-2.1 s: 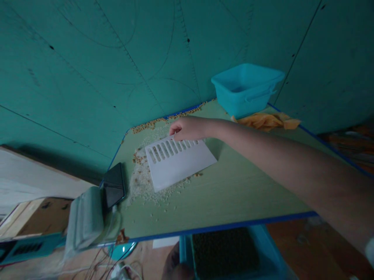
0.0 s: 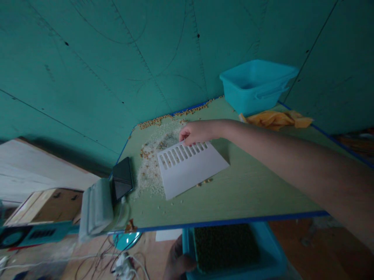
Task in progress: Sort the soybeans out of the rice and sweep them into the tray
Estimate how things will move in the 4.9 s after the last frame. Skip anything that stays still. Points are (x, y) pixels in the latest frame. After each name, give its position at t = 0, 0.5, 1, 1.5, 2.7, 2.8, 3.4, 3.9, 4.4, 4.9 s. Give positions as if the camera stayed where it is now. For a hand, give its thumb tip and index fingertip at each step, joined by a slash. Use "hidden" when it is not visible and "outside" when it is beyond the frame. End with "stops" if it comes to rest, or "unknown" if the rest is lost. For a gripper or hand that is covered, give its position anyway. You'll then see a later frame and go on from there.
white slotted plastic scraper: (192, 167) (192, 173) (195, 179) (199, 193) (165, 199) (167, 198) (178, 163) (170, 163) (159, 203) (172, 160)
left hand: (198, 267)/(195, 240) (198, 266)/(195, 239) (198, 268)/(194, 242) (199, 267)/(194, 244) (198, 270)/(196, 250) (198, 270)/(195, 251) (198, 268)/(195, 250) (196, 270)/(195, 247) (196, 270)/(197, 246) (196, 270)/(194, 250)
right hand: (187, 146)/(185, 148) (187, 152)/(186, 154) (190, 157)/(189, 159) (198, 172)/(198, 172) (159, 187)/(167, 188) (160, 187)/(167, 189) (171, 152)/(175, 152) (164, 151)/(170, 154) (158, 182)/(151, 180) (170, 143)/(164, 141)

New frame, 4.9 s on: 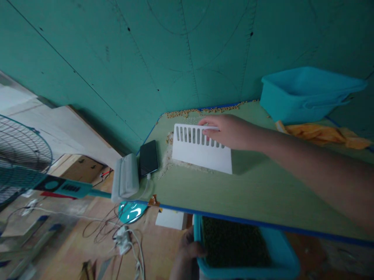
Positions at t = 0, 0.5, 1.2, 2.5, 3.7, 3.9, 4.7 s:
white slotted plastic scraper: (202, 149) (213, 134) (210, 138) (205, 146) (208, 186) (208, 187) (202, 207)
blue plastic tray holding beans: (241, 244) (240, 244) (239, 243) (226, 238) (221, 236) (220, 235) (202, 238)
left hand: (204, 254)/(205, 236) (205, 255)/(209, 233) (204, 255)/(207, 235) (195, 248)/(196, 232) (188, 247)/(190, 231) (187, 247)/(191, 230) (169, 257)/(175, 234)
right hand: (205, 132)/(198, 129) (215, 119)/(210, 116) (212, 123)/(207, 122) (207, 130)/(200, 130) (211, 167)/(210, 164) (212, 171)/(210, 169) (209, 192)/(207, 190)

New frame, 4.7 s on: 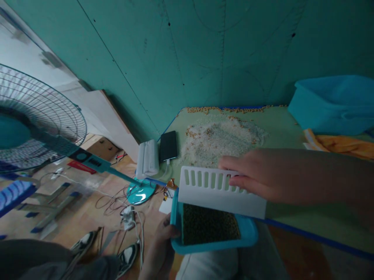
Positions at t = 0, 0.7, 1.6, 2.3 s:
white slotted plastic scraper: (222, 192) (215, 159) (201, 171) (197, 207)
blue plastic tray holding beans: (212, 224) (202, 222) (194, 221) (201, 222)
left hand: (181, 232)/(187, 215) (173, 234)/(180, 220) (167, 234)/(173, 216) (173, 233)/(178, 219)
right hand: (231, 180)/(228, 179) (220, 150)/(219, 148) (211, 168)/(209, 165) (239, 212)/(221, 218)

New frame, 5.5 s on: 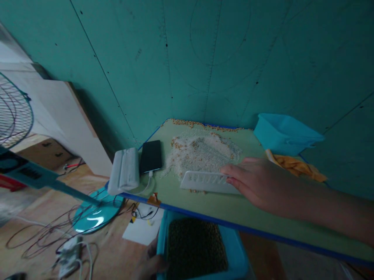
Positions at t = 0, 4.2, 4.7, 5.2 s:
white slotted plastic scraper: (212, 183) (203, 141) (203, 141) (203, 148)
right hand: (232, 177)/(225, 179) (204, 130)/(205, 131) (196, 131)/(204, 133) (198, 137)/(208, 139)

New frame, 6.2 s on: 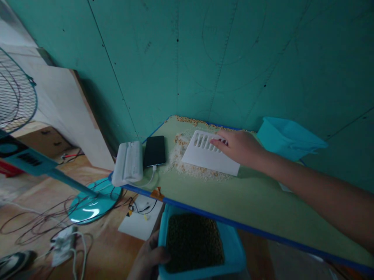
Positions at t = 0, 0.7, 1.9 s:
white slotted plastic scraper: (212, 153) (210, 161) (212, 173)
left hand: (168, 255)/(172, 239) (167, 257)/(170, 241) (175, 257)/(182, 233)
right hand: (212, 141)/(219, 143) (209, 149)/(216, 151) (213, 162)/(222, 162)

